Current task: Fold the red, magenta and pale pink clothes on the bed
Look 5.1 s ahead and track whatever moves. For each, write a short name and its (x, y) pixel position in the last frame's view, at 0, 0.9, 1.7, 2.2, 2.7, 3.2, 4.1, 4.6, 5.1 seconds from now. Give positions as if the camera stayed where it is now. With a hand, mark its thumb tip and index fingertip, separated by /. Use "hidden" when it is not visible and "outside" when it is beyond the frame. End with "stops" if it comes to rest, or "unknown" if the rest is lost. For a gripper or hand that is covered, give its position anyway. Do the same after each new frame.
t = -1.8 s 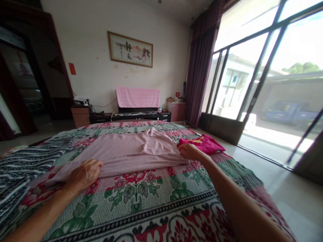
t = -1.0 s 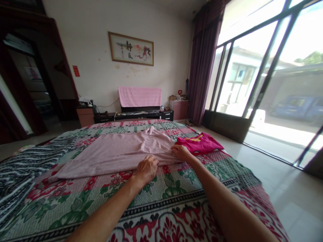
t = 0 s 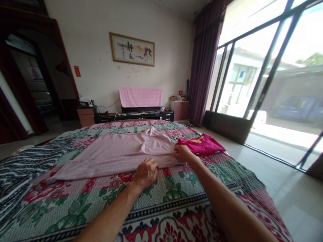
left hand: (156, 168)/(158, 171) (149, 158)/(151, 155) (144, 153)/(140, 151) (145, 154)/(145, 150) (157, 160)/(158, 158) (157, 159)/(157, 158) (164, 165)/(163, 167) (162, 165)/(161, 168) (159, 164)/(159, 166)
right hand: (177, 155)/(174, 152) (170, 155)/(166, 155) (170, 157)/(163, 154) (176, 145)/(171, 143) (180, 147)/(175, 147) (182, 152)/(178, 152) (180, 158)/(174, 154) (183, 160)/(174, 155) (184, 161)/(177, 161)

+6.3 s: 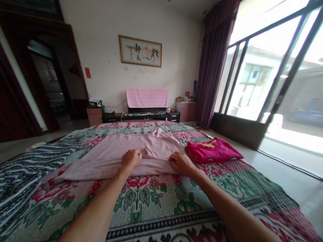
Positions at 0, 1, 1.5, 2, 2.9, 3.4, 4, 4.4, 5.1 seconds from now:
left hand: (141, 154)/(140, 156) (141, 160)/(144, 156) (142, 160)/(146, 156) (65, 176)/(70, 175) (65, 167)/(66, 167) (64, 173)/(68, 171) (81, 163)/(83, 165) unknown
right hand: (174, 162)/(170, 162) (168, 144)/(167, 145) (152, 153)/(149, 153) (152, 154)/(150, 154) (153, 153)/(150, 154) (153, 153)/(150, 153) (153, 153)/(150, 154) (153, 153)/(150, 154) (152, 171)/(148, 168)

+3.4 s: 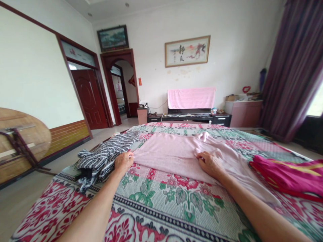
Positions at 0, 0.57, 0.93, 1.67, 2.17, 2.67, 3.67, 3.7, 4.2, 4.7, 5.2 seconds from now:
left hand: (131, 157)/(133, 156) (141, 152)/(141, 154) unknown
right hand: (201, 159)/(197, 158) (201, 159)/(197, 158) (201, 158)/(197, 158) (202, 177)/(197, 173) (203, 179)/(199, 175) (205, 179)/(201, 177) (204, 179)/(201, 176) (204, 179)/(201, 176) (205, 179)/(201, 175) (210, 177)/(205, 176) (244, 177)/(243, 170)

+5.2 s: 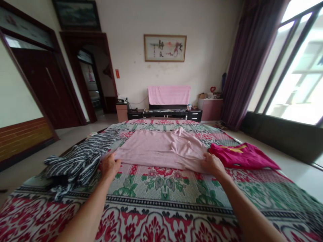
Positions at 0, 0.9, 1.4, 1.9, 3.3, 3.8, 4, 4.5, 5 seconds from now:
left hand: (118, 158)/(116, 153) (116, 155)/(118, 154) (116, 156)/(121, 153) (119, 155)/(123, 155) (115, 156)/(114, 151) unknown
right hand: (204, 160)/(204, 155) (203, 160)/(206, 164) (202, 159)/(205, 164) unknown

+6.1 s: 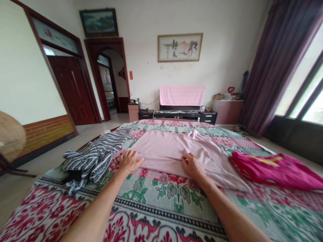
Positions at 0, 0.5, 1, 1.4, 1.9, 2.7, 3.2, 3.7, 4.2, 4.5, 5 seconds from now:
left hand: (142, 159)/(138, 153) (142, 160)/(137, 153) (141, 159)/(138, 153) (179, 172)/(182, 168) (211, 197)/(214, 185) (183, 166)/(183, 167) (182, 167)/(182, 165) stops
right hand: (185, 160)/(182, 160) (188, 172)/(183, 162) (207, 175)/(202, 170) (226, 173)/(225, 172) (229, 171)/(225, 171) (214, 174)/(208, 173) (203, 164)/(198, 159) (189, 153)/(189, 155) (190, 150)/(191, 153) (191, 156)/(191, 156) (186, 161)/(185, 158)

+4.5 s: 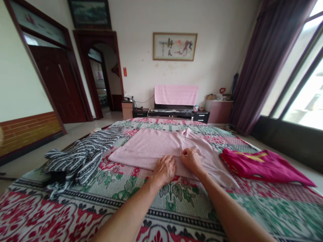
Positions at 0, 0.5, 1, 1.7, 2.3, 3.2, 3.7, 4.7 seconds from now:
left hand: (176, 165)/(176, 164) (175, 165)/(176, 162) (174, 165)/(175, 161) (173, 165)/(174, 160) (173, 165)/(175, 159) (118, 165)/(130, 158) (123, 158)/(129, 156) (118, 155)/(126, 153)
right hand: (184, 154)/(183, 154) (179, 159)/(177, 156) (194, 167)/(192, 164) (204, 168)/(203, 166) (203, 168)/(204, 165) (207, 185)/(197, 175) (211, 179)/(200, 173) (209, 172)/(203, 172)

